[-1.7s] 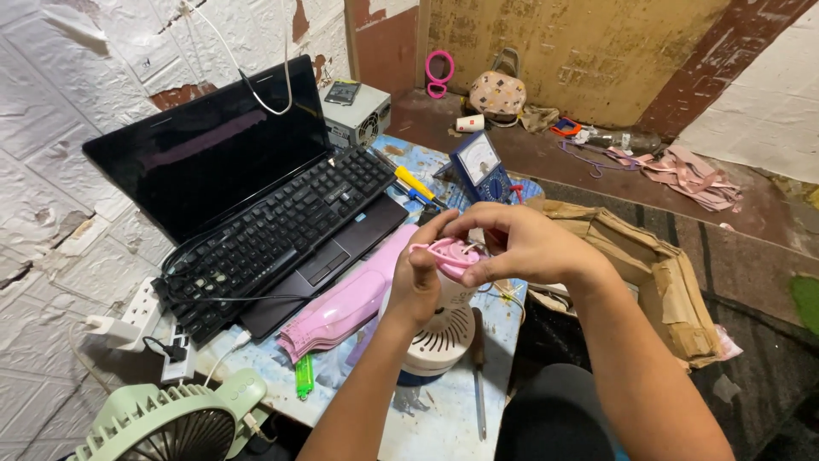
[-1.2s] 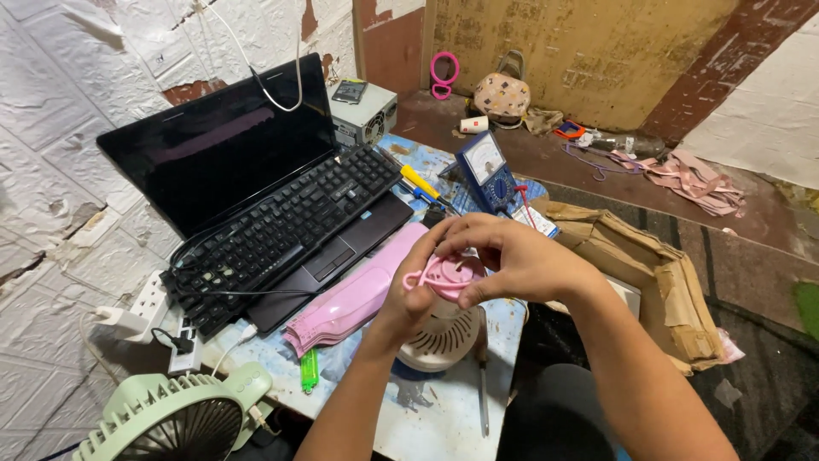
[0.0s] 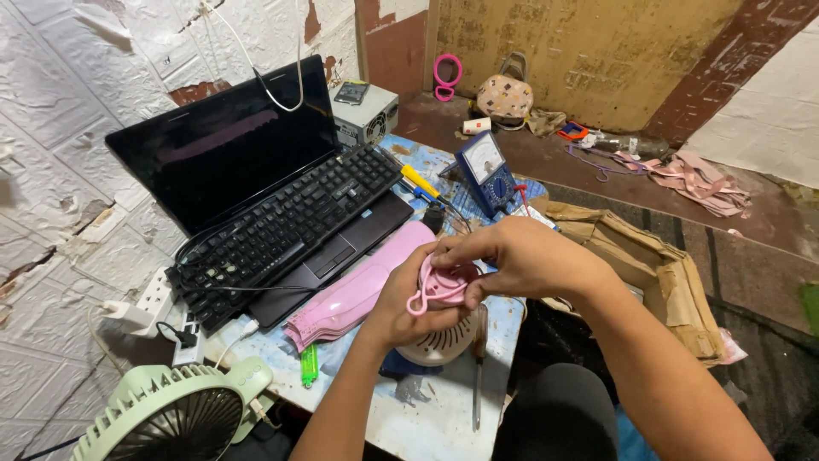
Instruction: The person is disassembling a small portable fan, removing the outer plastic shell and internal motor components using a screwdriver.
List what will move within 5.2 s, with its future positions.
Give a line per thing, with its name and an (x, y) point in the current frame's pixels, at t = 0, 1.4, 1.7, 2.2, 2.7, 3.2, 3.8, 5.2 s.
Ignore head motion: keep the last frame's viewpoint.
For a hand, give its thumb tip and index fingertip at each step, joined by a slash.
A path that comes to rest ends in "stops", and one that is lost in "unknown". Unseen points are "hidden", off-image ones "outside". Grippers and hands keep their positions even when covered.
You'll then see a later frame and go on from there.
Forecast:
left hand: (468, 315)/(454, 246) (466, 311)/(434, 229) (463, 316)/(438, 235) (473, 306)/(457, 249) (460, 334)/(434, 236) (458, 324)/(435, 250) (472, 316)/(449, 239) (474, 297)/(448, 258)
right hand: (460, 306)/(434, 261) (457, 296)/(450, 256) (454, 298)/(450, 256) (466, 257)/(459, 252) (448, 312)/(446, 258) (457, 301)/(451, 260) (450, 301)/(450, 265) (486, 282)/(480, 277)

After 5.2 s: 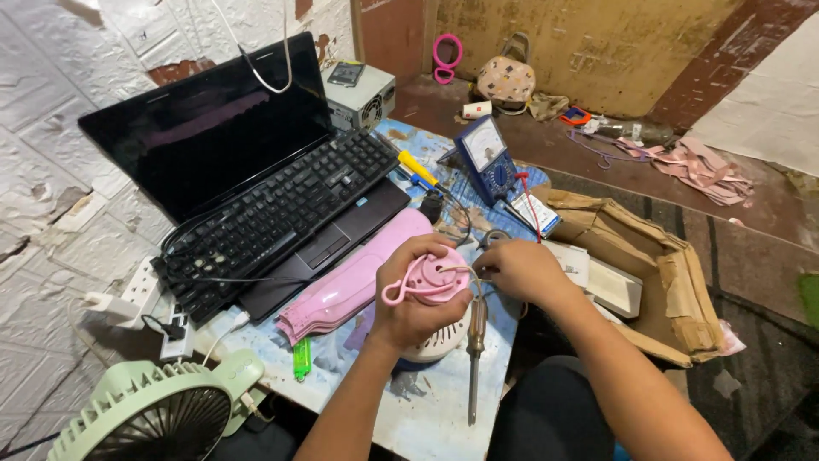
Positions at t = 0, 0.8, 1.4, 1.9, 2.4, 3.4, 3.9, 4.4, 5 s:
small red-handled screwdriver: hidden hidden hidden (513, 241) (482, 242) (476, 252) (472, 255) (473, 246) (475, 244)
right hand: (484, 274)/(477, 268) (478, 258)/(474, 267) (468, 269)/(470, 280) (519, 238)/(521, 213) (464, 243)/(466, 219) (482, 239)/(459, 213) (469, 248)/(456, 220) (478, 243)/(449, 219) (481, 238)/(450, 206)

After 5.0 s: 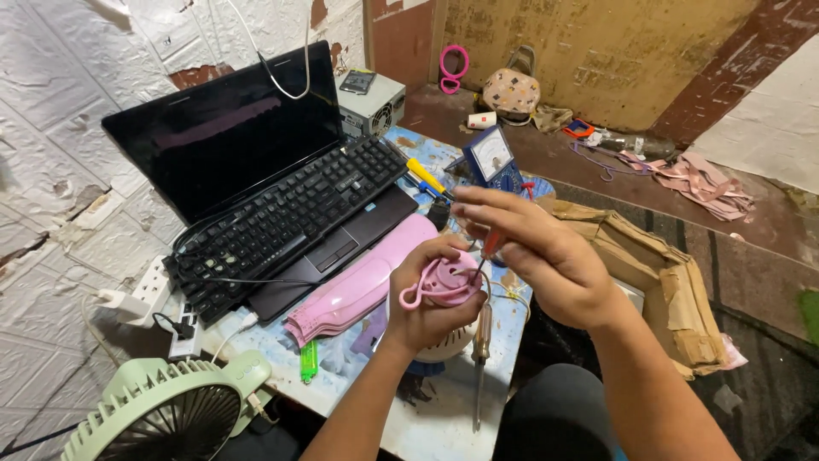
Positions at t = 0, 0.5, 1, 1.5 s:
right hand: (495, 244)/(465, 213) (490, 257)/(465, 223) (476, 265)/(469, 237) (500, 250)/(468, 226)

